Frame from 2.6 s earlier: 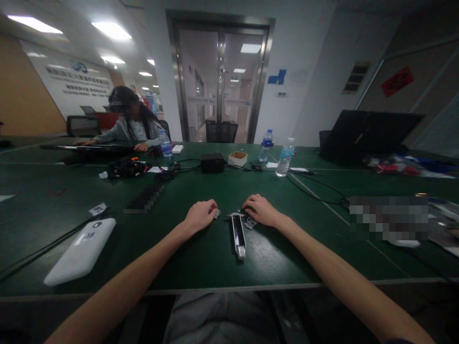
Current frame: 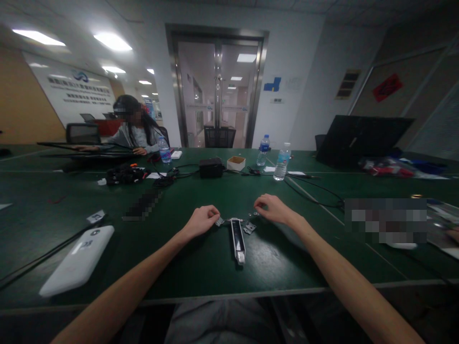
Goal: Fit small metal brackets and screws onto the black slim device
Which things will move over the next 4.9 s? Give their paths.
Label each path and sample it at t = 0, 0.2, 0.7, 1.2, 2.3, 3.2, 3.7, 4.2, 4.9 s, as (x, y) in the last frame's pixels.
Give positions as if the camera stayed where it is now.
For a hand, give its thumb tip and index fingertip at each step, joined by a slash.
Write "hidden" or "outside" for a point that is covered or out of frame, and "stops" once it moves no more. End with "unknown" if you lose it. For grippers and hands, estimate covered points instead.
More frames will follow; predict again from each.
small metal bracket: (219, 222) (219, 221) (220, 223) (221, 223) (222, 228) (222, 228) (222, 229) stops
left hand: (219, 217)/(220, 217) (219, 216)/(220, 217) (219, 218)/(220, 218) (222, 220)/(222, 220) (224, 223)/(224, 223) (224, 223)/(224, 224) (224, 226)/(225, 225) (225, 227)/(225, 226) (229, 226)/(230, 222)
right hand: (259, 209)/(256, 210) (253, 214)/(252, 216) (247, 221)/(247, 223) (246, 221)/(246, 223) (242, 226)/(242, 224) (241, 225)/(239, 221) (257, 212)/(253, 209) (260, 205)/(259, 206) (231, 222)/(231, 223)

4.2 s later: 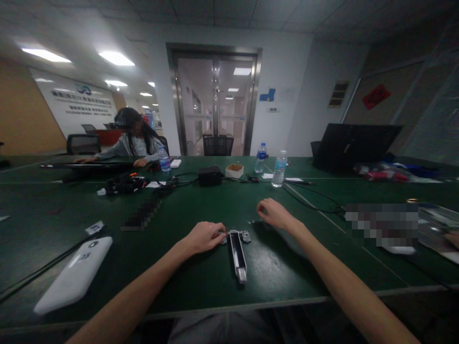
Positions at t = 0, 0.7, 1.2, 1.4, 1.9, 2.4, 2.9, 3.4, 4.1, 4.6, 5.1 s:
right hand: (259, 212)/(259, 213) (231, 230)/(231, 231) (230, 230)/(231, 230) (231, 229)/(231, 230) (230, 229)/(231, 231) (237, 225)/(237, 225) (271, 218)/(267, 219) (273, 221)/(270, 221) (249, 225)/(251, 226) (242, 231)/(242, 231) (243, 233)/(242, 233)

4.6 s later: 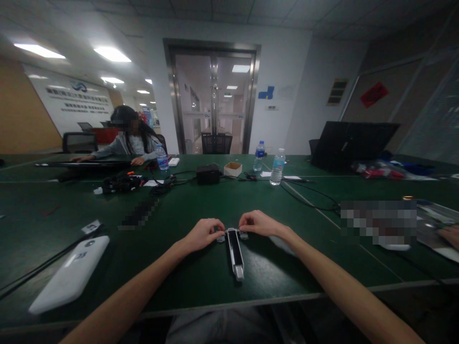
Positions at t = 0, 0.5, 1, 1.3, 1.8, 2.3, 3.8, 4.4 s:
right hand: (240, 229)/(240, 229) (241, 231)/(240, 231) (243, 230)/(242, 228) (241, 231)/(241, 231) (241, 230)/(240, 229) (241, 233)/(238, 229) (251, 221)/(252, 221) (243, 227)/(246, 230)

